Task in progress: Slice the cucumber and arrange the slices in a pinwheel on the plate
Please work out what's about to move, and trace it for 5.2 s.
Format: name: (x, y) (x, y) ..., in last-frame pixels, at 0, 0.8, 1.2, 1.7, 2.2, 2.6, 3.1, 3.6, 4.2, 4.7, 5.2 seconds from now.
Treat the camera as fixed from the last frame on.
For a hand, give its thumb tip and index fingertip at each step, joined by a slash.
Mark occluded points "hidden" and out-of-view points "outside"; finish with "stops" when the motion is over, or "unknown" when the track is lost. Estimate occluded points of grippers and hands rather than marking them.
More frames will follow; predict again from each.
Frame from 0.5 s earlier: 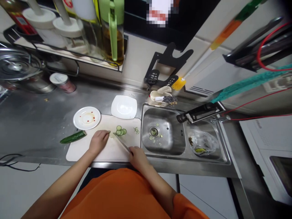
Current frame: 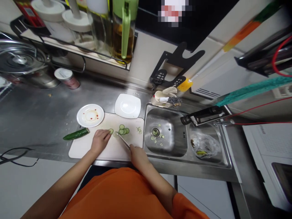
kitchen knife: (125, 143) (120, 141) (120, 141) (121, 143) (126, 145) (126, 144) (127, 146) (126, 146) (127, 143) (123, 142) (123, 142)
cucumber slice: (111, 131) (112, 130) (112, 130) (111, 130) (112, 130) (105, 126) stops
cucumber slice: (122, 127) (122, 127) (122, 127) (122, 127) (122, 127) (122, 127) (122, 127) (121, 127) (115, 131) stops
left hand: (110, 134)/(111, 132) (110, 134)/(111, 130) (110, 134)/(111, 130) (110, 133)/(111, 129) (108, 130)/(110, 130) (103, 126)/(103, 126) (121, 127)/(121, 125) (119, 126)/(119, 126) (114, 132)/(113, 128) (113, 133)/(113, 131) (113, 133)/(113, 131)
right hand: (134, 152)/(131, 150) (128, 149)/(124, 146) (128, 149)/(124, 147) (131, 152)/(127, 151) (136, 156)/(131, 154) (137, 156)/(131, 153) (136, 155)/(132, 153) (137, 155)/(132, 153) (137, 154)/(132, 152) (131, 150)/(127, 148) (131, 150)/(127, 148)

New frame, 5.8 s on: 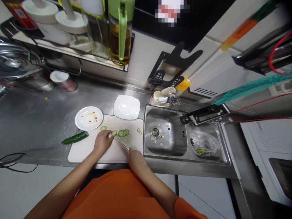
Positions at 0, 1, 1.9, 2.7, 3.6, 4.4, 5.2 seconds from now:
cucumber slice: (114, 133) (104, 129) (103, 128) (103, 128) (103, 128) (103, 128) hidden
cucumber slice: (121, 133) (121, 133) (121, 133) (115, 134) (115, 133) (109, 131) (103, 129)
left hand: (113, 135)/(112, 132) (104, 131)/(104, 129) (119, 134)/(119, 134) (114, 136)/(113, 133) (114, 136)/(113, 133) (107, 132)/(106, 132) (115, 132)/(116, 128)
right hand: (134, 156)/(130, 154) (138, 159)/(133, 156) (140, 160)/(135, 157) (132, 154)/(128, 148) (130, 155)/(126, 150) (138, 161)/(133, 157) (138, 160)/(133, 156)

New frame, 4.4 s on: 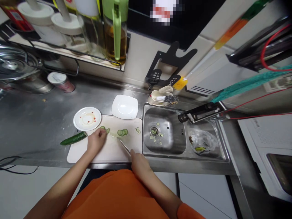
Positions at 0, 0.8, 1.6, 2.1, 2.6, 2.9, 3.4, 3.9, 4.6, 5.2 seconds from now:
kitchen knife: (126, 148) (126, 148) (127, 148) (127, 147) (123, 144) (121, 144) (121, 143) (123, 146) (126, 147) (126, 149)
cucumber slice: (108, 131) (102, 129) (102, 129) (102, 129) (102, 129) (102, 129) (102, 129) (102, 129) hidden hidden
cucumber slice: (120, 132) (120, 132) (119, 133) (114, 134) (113, 134) (113, 134) (113, 134) (113, 134) (103, 128) (101, 128)
left hand: (106, 132)/(105, 132) (114, 132)/(115, 128) (118, 133)/(121, 130) (111, 134)/(113, 134) (112, 136)/(111, 133) (112, 136)/(111, 133) (112, 136)/(111, 133) (112, 136)/(111, 134) (99, 130)/(100, 130) (120, 134)/(119, 131)
right hand: (137, 160)/(132, 156) (137, 159)/(132, 155) (137, 159)/(132, 155) (138, 158)/(133, 155) (132, 155)/(128, 151) (130, 153)/(126, 150) (129, 153)/(125, 150) (132, 156)/(128, 152) (137, 159)/(132, 156) (138, 159)/(133, 156)

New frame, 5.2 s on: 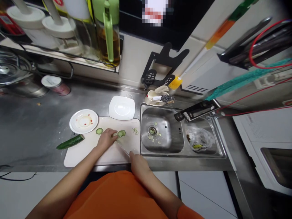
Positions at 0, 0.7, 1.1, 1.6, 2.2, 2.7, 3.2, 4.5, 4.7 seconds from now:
kitchen knife: (125, 150) (126, 150) (125, 149) (120, 145) (119, 144) (124, 149) stops
cucumber slice: (120, 134) (117, 135) (112, 135) (111, 134) (111, 134) (112, 134) (112, 135) (100, 131) (98, 130)
left hand: (117, 135)/(117, 132) (115, 135)/(115, 135) (110, 135)/(111, 132) (110, 137)/(110, 134) (110, 137)/(110, 134) (110, 136)/(110, 135) (111, 135)/(110, 135) (108, 133)/(108, 129) (118, 134)/(118, 131)
right hand: (136, 159)/(131, 157) (136, 160)/(132, 157) (137, 161)/(132, 157) (129, 153)/(125, 150) (127, 153)/(124, 150) (136, 159)/(131, 157) stops

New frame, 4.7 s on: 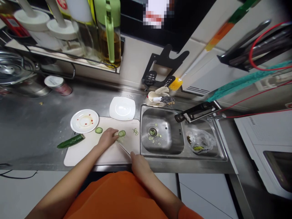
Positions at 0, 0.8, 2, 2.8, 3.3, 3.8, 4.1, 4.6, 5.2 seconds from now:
kitchen knife: (125, 150) (126, 149) (120, 144) (124, 147) stops
cucumber slice: (120, 134) (112, 135) (112, 134) (112, 134) (104, 131) (100, 130) stops
thin cucumber slice: hidden hidden hidden hidden (120, 132) (120, 132) (120, 132) (120, 133) (112, 134)
left hand: (118, 135)/(118, 131) (111, 136)/(112, 133) (110, 136)/(111, 133) (110, 136)/(110, 133) (102, 133)/(102, 133) (98, 131)/(99, 130) (115, 132)/(117, 128) (119, 132)/(120, 132) (109, 134)/(111, 132)
right hand: (137, 160)/(132, 157) (137, 160)/(132, 157) (129, 152)/(125, 149) (135, 158)/(130, 155) (137, 161)/(132, 157) stops

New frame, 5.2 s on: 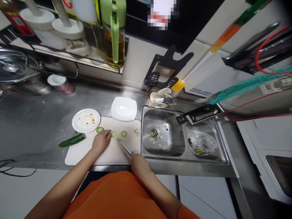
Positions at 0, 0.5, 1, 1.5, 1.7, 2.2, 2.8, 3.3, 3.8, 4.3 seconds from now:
kitchen knife: (126, 149) (120, 143) (120, 143) (125, 148) (126, 149) (126, 149) (126, 150) (126, 150) (126, 149) (122, 144)
thin cucumber slice: (113, 134) (113, 134) (113, 134) (114, 133) (111, 133) (101, 129) stops
cucumber slice: (124, 133) (124, 133) (124, 133) (124, 133) (124, 133) (124, 133) (124, 133) (124, 134) (113, 135) (113, 134)
left hand: (111, 134)/(112, 132) (111, 136)/(112, 132) (111, 135)/(111, 132) (111, 135)/(112, 135) (109, 133)/(109, 135) (98, 131)/(97, 131) (122, 134)/(123, 132) (121, 134)/(122, 135) (111, 135)/(112, 133) (112, 137)/(112, 134)
right hand: (137, 161)/(132, 157) (129, 154)/(125, 146) (128, 153)/(124, 148) (135, 159)/(130, 155) (137, 161)/(131, 156) (137, 160)/(131, 156) (136, 161)/(131, 157) (137, 161)/(132, 157) (137, 160)/(132, 156) (130, 153)/(126, 150)

